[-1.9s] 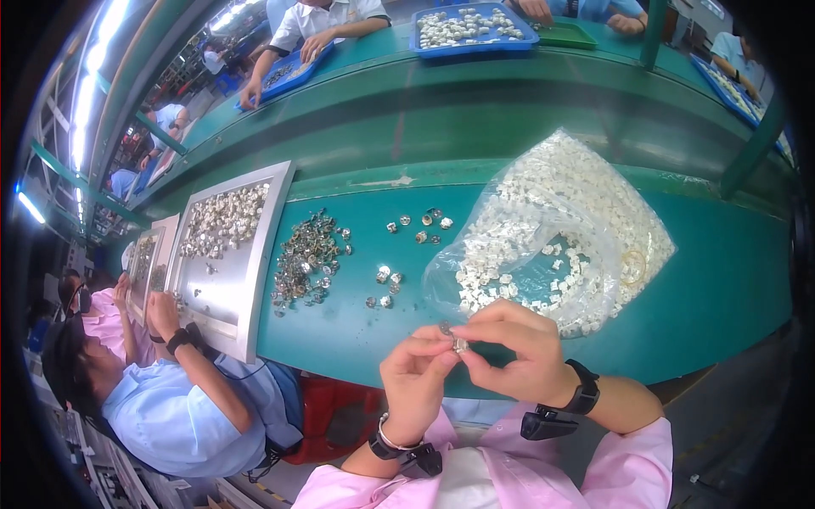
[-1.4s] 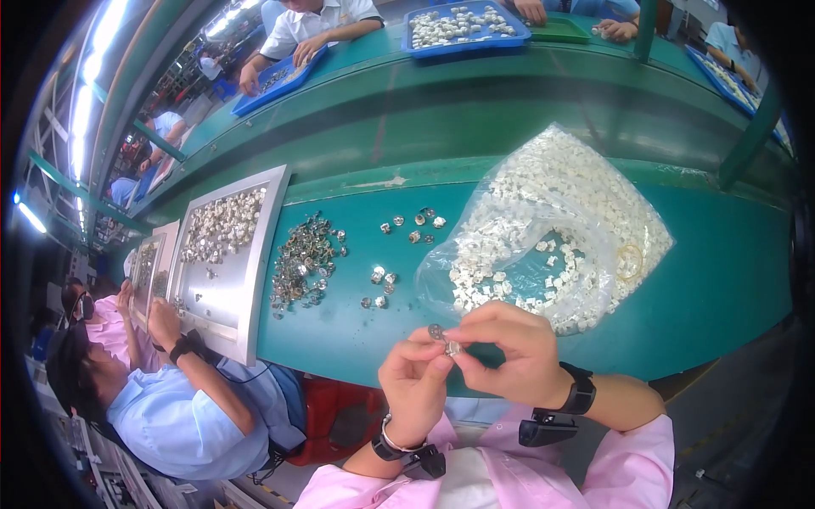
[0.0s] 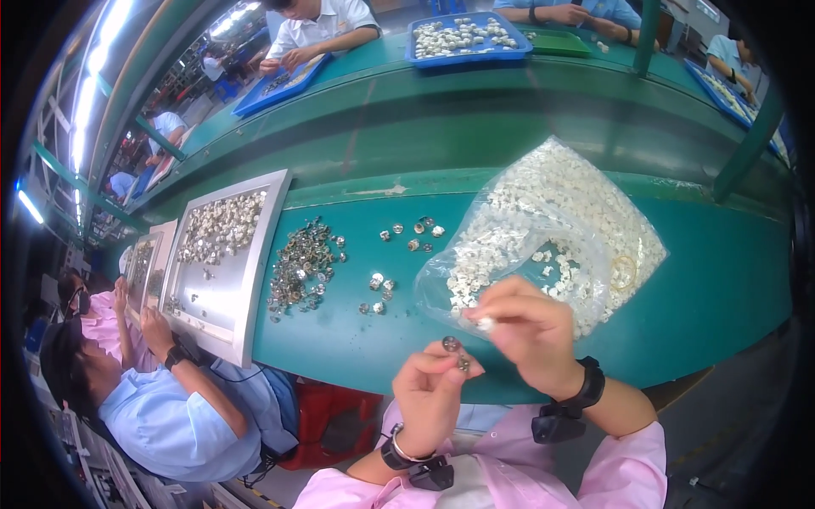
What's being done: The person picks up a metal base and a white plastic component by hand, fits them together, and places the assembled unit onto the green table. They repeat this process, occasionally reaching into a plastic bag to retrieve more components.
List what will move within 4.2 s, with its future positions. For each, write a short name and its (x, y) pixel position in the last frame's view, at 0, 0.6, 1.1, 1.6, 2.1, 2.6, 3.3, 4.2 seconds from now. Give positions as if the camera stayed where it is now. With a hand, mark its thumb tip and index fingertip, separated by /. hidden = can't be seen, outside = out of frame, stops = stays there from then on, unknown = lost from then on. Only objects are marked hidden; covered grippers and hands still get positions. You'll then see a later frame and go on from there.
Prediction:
metal base with disc: (458, 356) (453, 364) (448, 368) (453, 372) (452, 371) (448, 372) (435, 359) (442, 366)
white plastic component: (485, 324) (466, 335) (461, 345) (451, 361) (450, 360) (445, 364) (435, 358) (444, 366)
left hand: (462, 375)/(452, 365) (443, 373)/(440, 361) (440, 371)/(429, 359) (444, 373)/(431, 365) (444, 371)/(434, 366) (440, 375)/(437, 368) (422, 364)/(428, 354) (432, 364)/(444, 355)
right hand: (492, 325)/(484, 316) (466, 352)/(470, 330) (460, 364)/(464, 343) (458, 375)/(455, 354) (460, 369)/(450, 352) (461, 374)/(445, 357) (453, 360)/(444, 345) (457, 369)/(447, 359)

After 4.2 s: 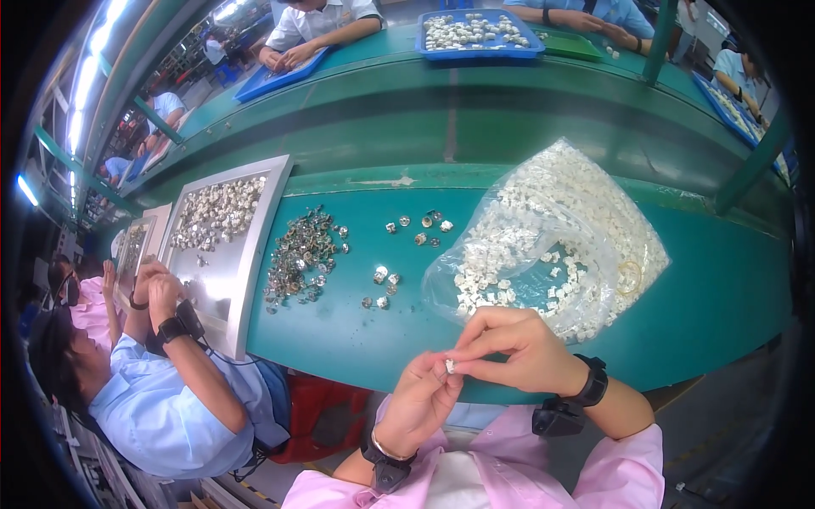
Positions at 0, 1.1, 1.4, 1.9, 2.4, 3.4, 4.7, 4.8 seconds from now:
metal base with disc: (448, 366) (425, 293) stops
white plastic component: (451, 366) (425, 290) stops
metal base with disc: hidden hidden hidden hidden (436, 364) (446, 359) (458, 369) (456, 368)
white plastic component: hidden hidden (512, 317) (480, 316) (471, 335) (462, 344) (454, 358) (454, 356)
left hand: (436, 364)/(449, 355) (386, 320)/(371, 301) (303, 298)/(293, 286) (327, 289)/(322, 280) (422, 366)/(424, 351) (435, 357)/(443, 337) (445, 367)/(444, 360) (444, 367)/(443, 360)
right hand: (463, 370)/(454, 360) (515, 319)/(511, 298) (518, 321)/(518, 310) (489, 323)/(482, 308) (477, 348)/(467, 329) (474, 354)/(466, 336) (467, 365)/(463, 353) (465, 366)/(461, 353)

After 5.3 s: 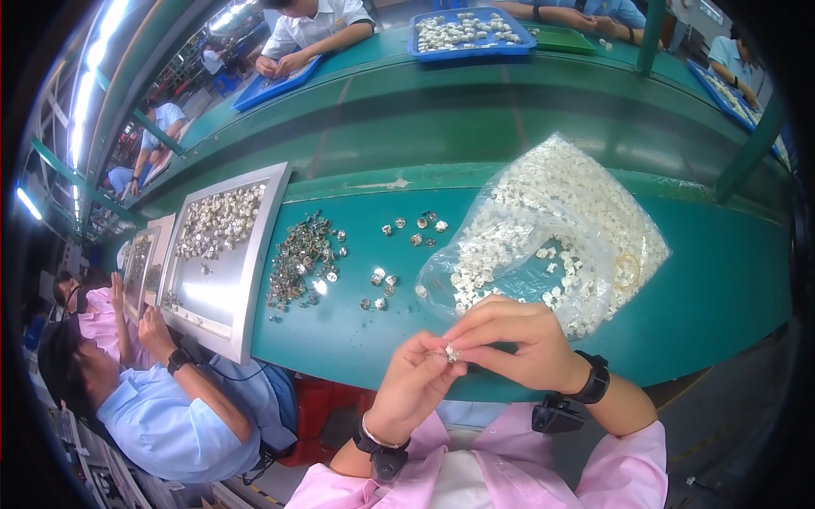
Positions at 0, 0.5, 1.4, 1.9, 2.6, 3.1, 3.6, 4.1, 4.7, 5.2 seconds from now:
metal base with disc: (451, 356) (450, 355) (443, 332) (447, 348) (438, 337) (400, 275) stops
white plastic component: (451, 351) (451, 352) (454, 335) (463, 349) (449, 336) (395, 269) stops
metal base with disc: hidden hidden hidden hidden hidden hidden hidden (345, 285) (425, 350) (420, 349)
white plastic component: hidden hidden hidden hidden hidden hidden hidden (494, 295) (472, 317) (466, 333)
left hand: (439, 355)/(442, 345) (438, 354)/(442, 344) (438, 339)/(458, 331) (446, 351)/(457, 343) (429, 342)/(447, 330) (326, 315)/(342, 304) (318, 279)/(316, 271) (321, 283)/(320, 279) (413, 353)/(420, 332) (415, 357)/(407, 340)
right hand: (466, 353)/(457, 345) (466, 359)/(460, 351) (467, 346)/(457, 327) (464, 358)/(459, 337) (465, 349)/(461, 319) (509, 312)/(504, 297) (510, 304)/(508, 293) (498, 302)/(499, 292) (476, 329)/(468, 315) (467, 343)/(457, 332)

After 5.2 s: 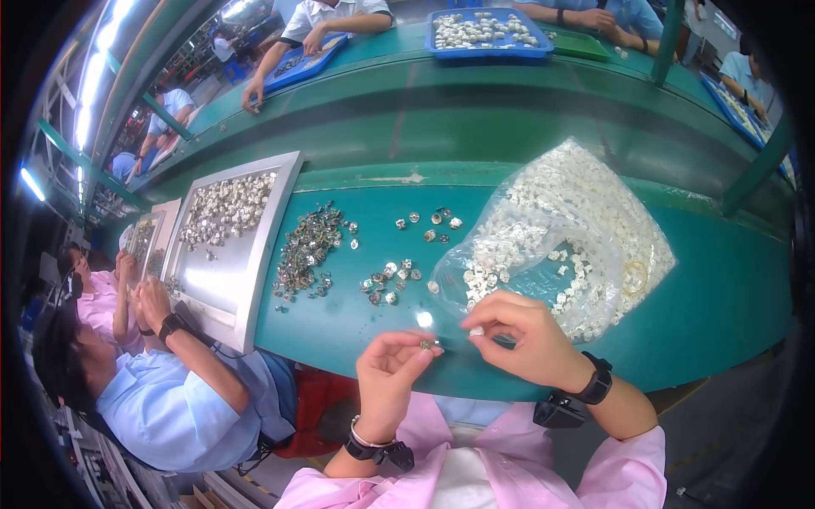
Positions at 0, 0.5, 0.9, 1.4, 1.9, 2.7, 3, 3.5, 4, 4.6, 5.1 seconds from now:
metal base with disc: (429, 345) (298, 306) (291, 311) (292, 309) (292, 307) (334, 375) (356, 390) (382, 404) (417, 398) (434, 411) (423, 423)
white plastic component: (476, 331) (397, 317) (363, 310) (390, 298) (415, 286) (355, 386) (370, 396) (397, 416) (432, 406) (432, 412) (428, 417)
left hand: (424, 354)/(416, 336) (339, 309)/(325, 296) (346, 308)/(336, 296) unknown
right hand: (477, 341)/(468, 330) (421, 323)/(423, 313) (417, 301)/(418, 289) (414, 272)/(411, 259) (454, 269)/(454, 260) (431, 376)/(423, 352) (437, 388)/(433, 374) (433, 405)/(435, 388) (445, 396)/(448, 378) (440, 408)/(446, 390) (441, 410)/(447, 399)

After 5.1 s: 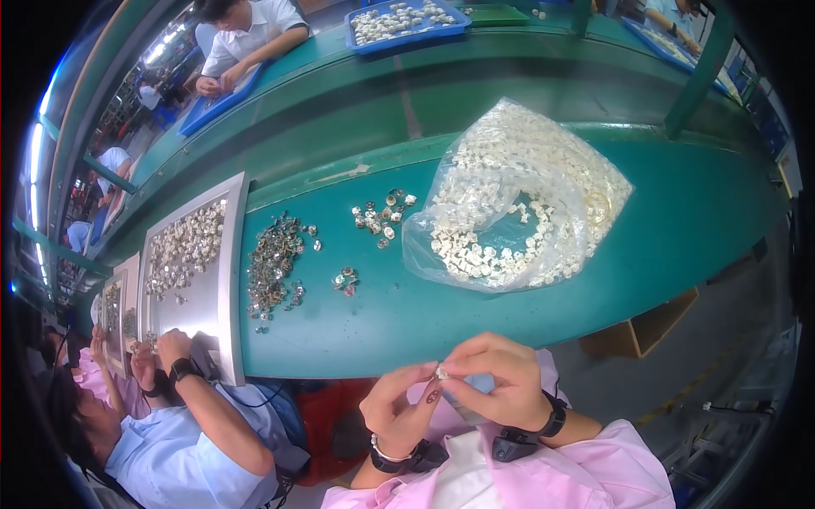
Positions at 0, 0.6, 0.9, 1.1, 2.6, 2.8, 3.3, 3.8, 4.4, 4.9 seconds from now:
metal base with disc: (437, 384) (445, 363) (430, 366) (437, 363) (356, 268) (320, 211) stops
white plastic component: (441, 373) (446, 360) (440, 365) (448, 370) (357, 264) (323, 201) stops
white plastic component: hidden hidden hidden hidden hidden hidden (507, 260) (510, 250) (510, 244) (510, 244)
tangled bunch of metal bases: (345, 281) (345, 281) (345, 281) (345, 281) (345, 281) (345, 281) (338, 276) (323, 295) (328, 310) (329, 307)
left hand: (439, 382)/(421, 372) (441, 375)/(434, 364) (434, 379)/(392, 357) (438, 377)/(390, 347) (361, 277)/(337, 256) (343, 264)/(333, 247) (335, 273)/(333, 260) (308, 301)/(305, 289) (314, 315)/(311, 306) (322, 314)/(319, 302)
right hand: (449, 381)/(451, 367) (453, 375)/(452, 364) (457, 381)/(446, 363) (460, 375)/(448, 360) (524, 270)/(521, 252) (518, 253)/(517, 234) (508, 267)/(515, 255) (513, 255)/(511, 243) stops

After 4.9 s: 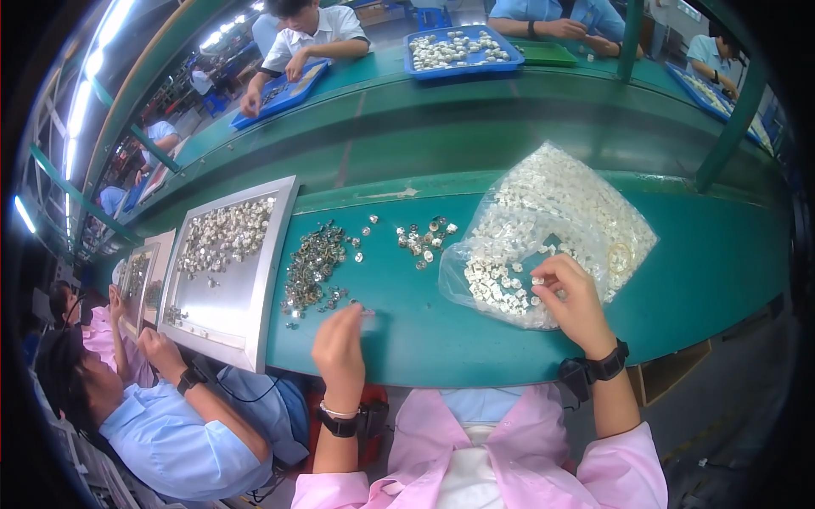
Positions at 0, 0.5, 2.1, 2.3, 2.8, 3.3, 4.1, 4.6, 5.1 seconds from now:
metal base with disc: hidden hidden hidden (347, 325) (458, 360) (476, 373) (471, 388) (473, 396) (465, 393)
white plastic component: (537, 281) (535, 286) (536, 286) (532, 291) (513, 343) (492, 360) (472, 385) (467, 385) (477, 385)
left hand: (354, 320)/(353, 308) (339, 315)/(342, 313) (349, 304)/(347, 295) (344, 322)/(341, 316) (455, 368)/(456, 346) (472, 376)/(471, 362) (469, 396)/(463, 382) (466, 391)/(462, 384) (468, 386)/(478, 381)
right hand: (539, 290)/(537, 280) (538, 293)/(538, 283) (543, 296)/(543, 283) (535, 301)/(534, 287) (515, 349)/(516, 337) (497, 370)/(498, 358) (483, 393)/(479, 384) (480, 395)/(472, 381) (483, 389)/(480, 377)

